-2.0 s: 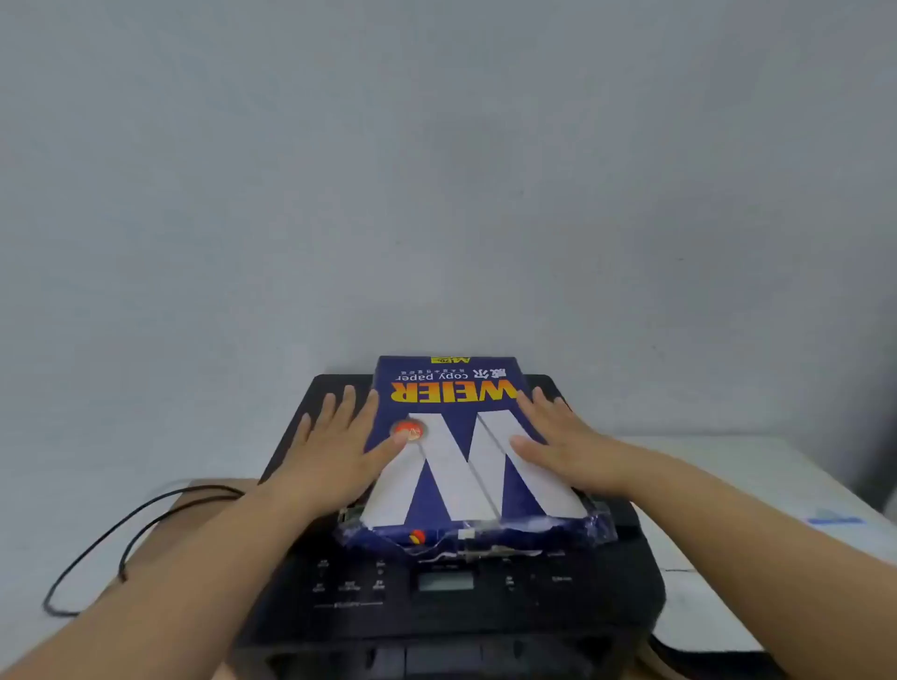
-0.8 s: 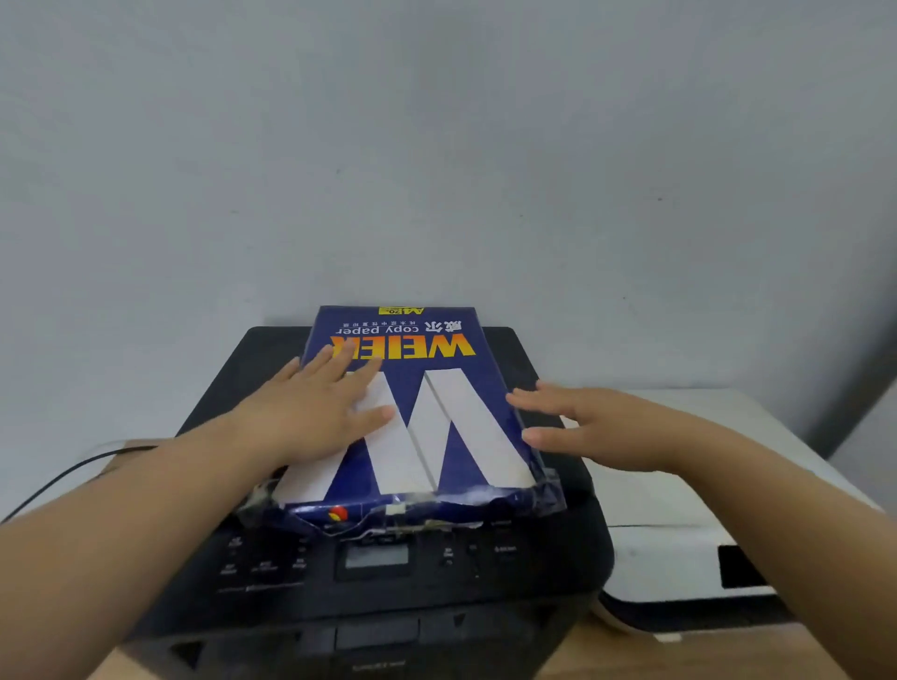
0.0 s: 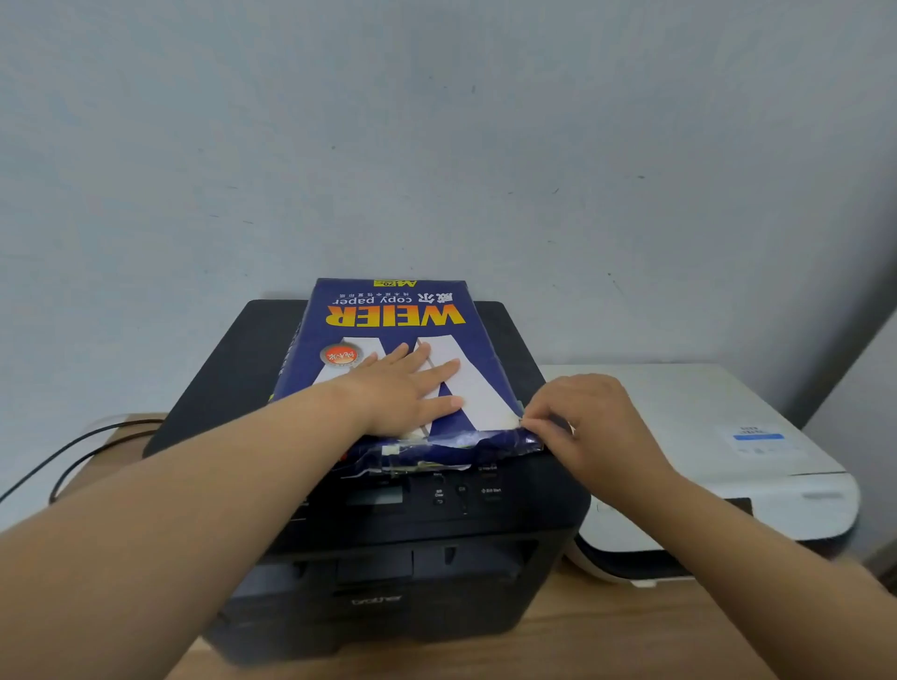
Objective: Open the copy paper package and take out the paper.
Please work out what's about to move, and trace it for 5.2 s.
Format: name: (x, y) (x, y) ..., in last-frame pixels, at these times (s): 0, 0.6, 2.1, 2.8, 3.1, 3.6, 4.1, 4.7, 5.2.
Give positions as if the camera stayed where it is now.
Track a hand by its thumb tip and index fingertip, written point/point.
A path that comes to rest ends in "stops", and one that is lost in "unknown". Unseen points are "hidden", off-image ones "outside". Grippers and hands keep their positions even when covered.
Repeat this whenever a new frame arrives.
left hand: (455, 399)/(456, 355) (454, 398)/(457, 355) (367, 389)/(386, 362) (281, 411)/(314, 394) (277, 413)/(312, 401) (275, 413)/(311, 399) (276, 405)/(316, 402) (286, 411)/(302, 414) (283, 421)/(281, 414)
right hand: (518, 413)/(523, 428) (549, 476)/(543, 475) (396, 477)/(395, 465) (290, 445)/(321, 458) (275, 437)/(292, 440) (253, 446)/(287, 439) (269, 423)/(285, 437) (301, 421)/(318, 447) (333, 403)/(357, 426)

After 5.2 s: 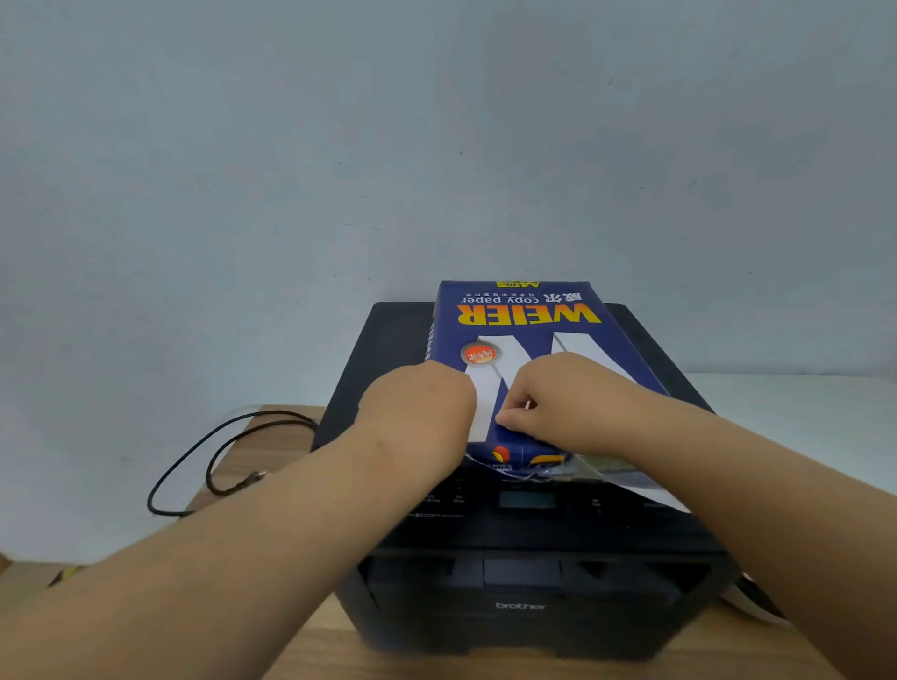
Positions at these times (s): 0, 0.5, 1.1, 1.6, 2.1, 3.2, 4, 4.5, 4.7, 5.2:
left hand: (442, 417)/(441, 410) (444, 403)/(430, 410) (431, 383)/(411, 414) (408, 421)/(450, 423) (389, 538)/(433, 485) (509, 464)/(538, 402) (524, 443)/(534, 426) (492, 437)/(517, 421) (455, 467)/(492, 442) (465, 488)/(495, 461)
right hand: (492, 402)/(509, 426) (494, 409)/(514, 433) (498, 413)/(519, 430) (496, 411)/(522, 433) (521, 414)/(507, 370) (623, 442)/(584, 393) (588, 442)/(568, 422) (596, 447)/(591, 434) (640, 462)/(617, 446) (617, 453)/(624, 461)

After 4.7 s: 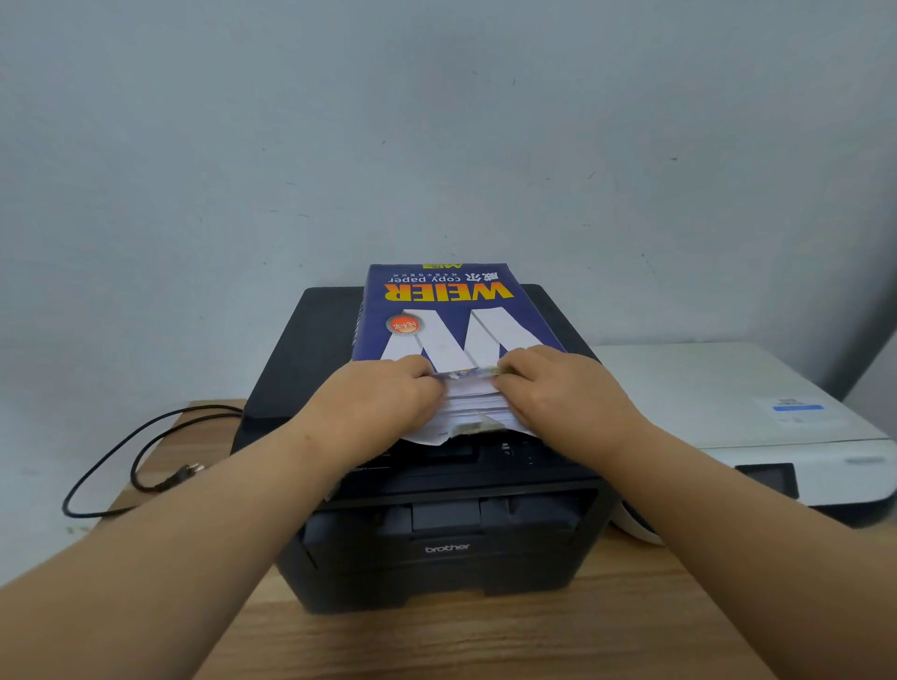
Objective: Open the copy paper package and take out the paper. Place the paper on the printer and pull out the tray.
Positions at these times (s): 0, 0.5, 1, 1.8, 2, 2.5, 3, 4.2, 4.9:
stack of white paper sheets: (471, 388) (470, 398) (477, 435) (499, 493) (489, 498) outside (641, 333) (681, 189) (728, 391)
left hand: (381, 426)/(413, 401) (389, 442)/(415, 416) (414, 460)/(425, 446) (490, 654)/(462, 563) (351, 453)/(354, 494) (408, 676)/outside (480, 339)/(506, 293) (606, 200)/(613, 210) (689, 387)/(691, 394)
right hand: (539, 408)/(520, 396) (516, 397)/(522, 404) (535, 425)/(532, 421) (575, 451)/(552, 459) (594, 491)/(568, 499) outside (808, 358)/(735, 347) (756, 224)/(732, 231) (788, 388)/(785, 391)

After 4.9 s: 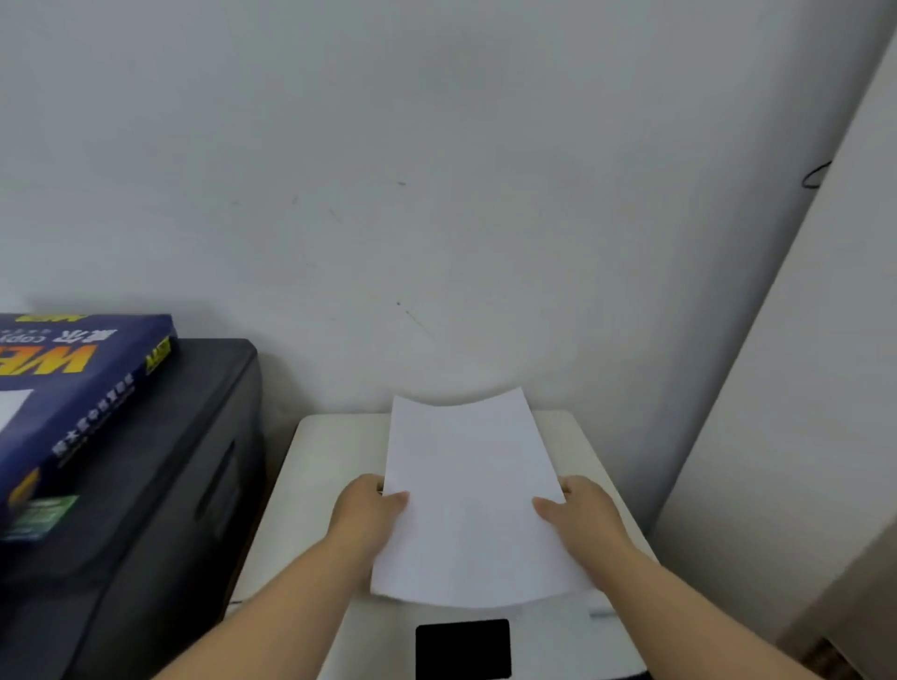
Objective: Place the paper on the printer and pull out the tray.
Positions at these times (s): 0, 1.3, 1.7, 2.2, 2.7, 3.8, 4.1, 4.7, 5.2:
left hand: (404, 490)/(403, 502) (398, 504)/(381, 459) outside/(378, 663) outside outside outside outside outside outside
right hand: (535, 495)/(541, 496) (527, 501)/(533, 464) outside/(555, 606) outside outside outside outside outside outside

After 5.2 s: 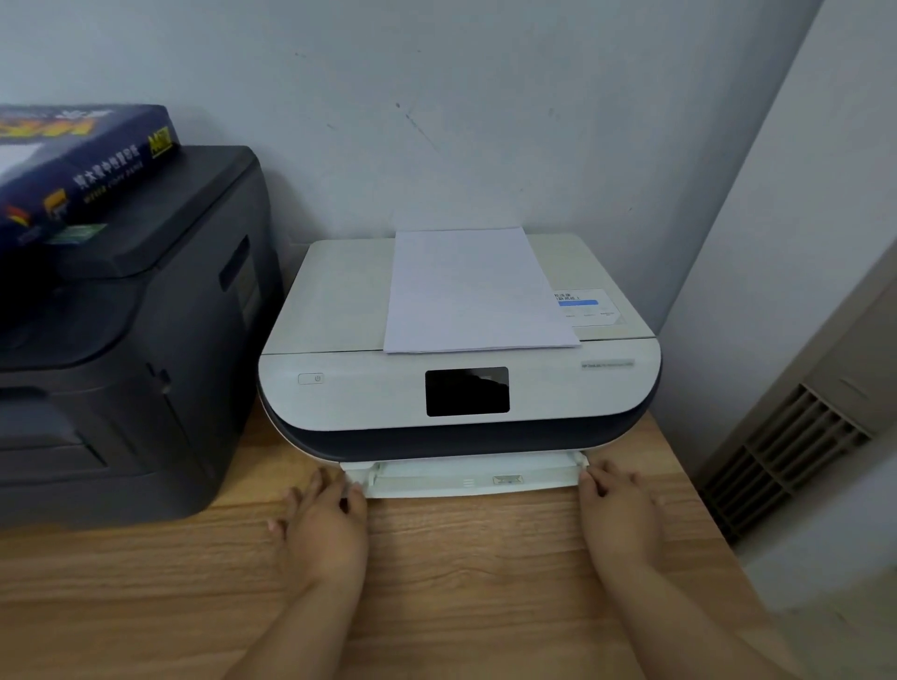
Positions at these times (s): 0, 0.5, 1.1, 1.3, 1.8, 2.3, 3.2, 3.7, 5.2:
white printer paper tray: (471, 474) (476, 483) (480, 493) (479, 493) (481, 494) (481, 503) (488, 526) (489, 518) (484, 512)
left hand: (349, 483)/(342, 467) (348, 507)/(343, 478) (350, 529)/(363, 493) (353, 528)/(372, 498) (356, 531)/(370, 519) (387, 581)/(378, 545) (375, 660)/(359, 531) outside/(363, 545) outside/(354, 596)
right hand: (586, 471)/(585, 464) (595, 499)/(594, 490) (602, 528)/(598, 518) (602, 520)/(593, 519) (617, 501)/(591, 512) (605, 543)/(591, 530) (612, 616)/(606, 560) (616, 634)/(615, 576) outside/(629, 628)

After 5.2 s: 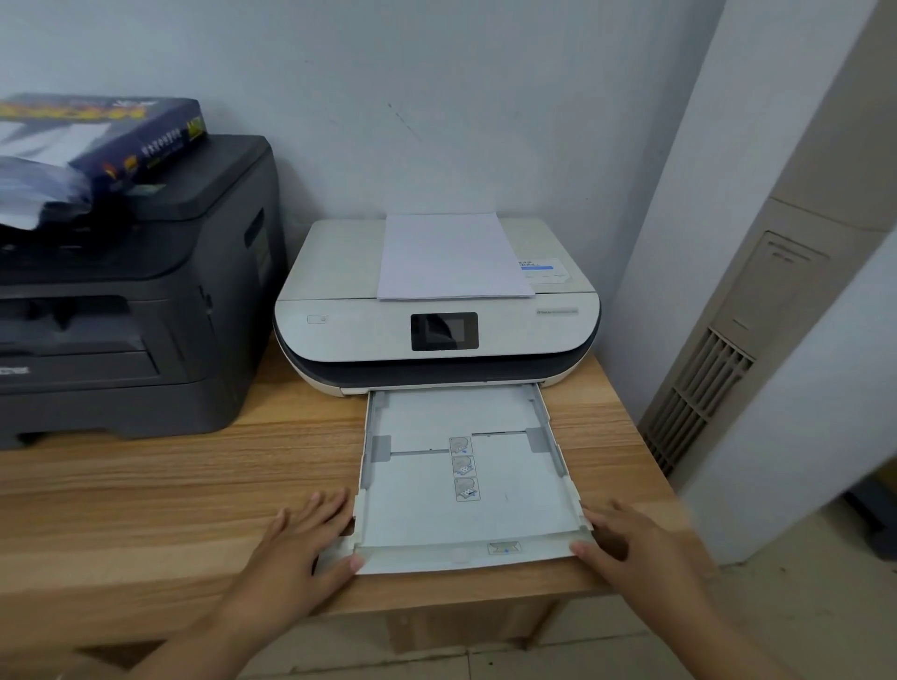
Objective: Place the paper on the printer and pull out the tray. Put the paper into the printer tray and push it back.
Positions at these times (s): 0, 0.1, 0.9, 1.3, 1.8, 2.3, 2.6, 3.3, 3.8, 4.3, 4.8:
stack of white paper sheets: (448, 255) (448, 255) (448, 255) (448, 255) (449, 244) (453, 256) (459, 267) (462, 337) (479, 451) (486, 586) (488, 599)
white printer paper tray: (464, 471) (464, 473) (460, 499) stops
left hand: (355, 564)/(353, 480) (355, 562)/(354, 481) (378, 317)/(372, 285) (407, 300)/(401, 254) (402, 262)/(393, 248) (409, 277)/(413, 284) (403, 282)/(411, 284) (388, 372)/(401, 362) (398, 515)/(408, 498) outside/(403, 679) outside
right hand: (570, 539)/(565, 496) (567, 543)/(566, 497) (533, 325)/(545, 296) (499, 295)/(498, 250) (519, 288)/(496, 264) (521, 280)/(515, 259) (553, 261)/(524, 277) (542, 361)/(528, 372) (579, 493)/(555, 504) (609, 643)/(583, 648) (610, 665)/(583, 675)

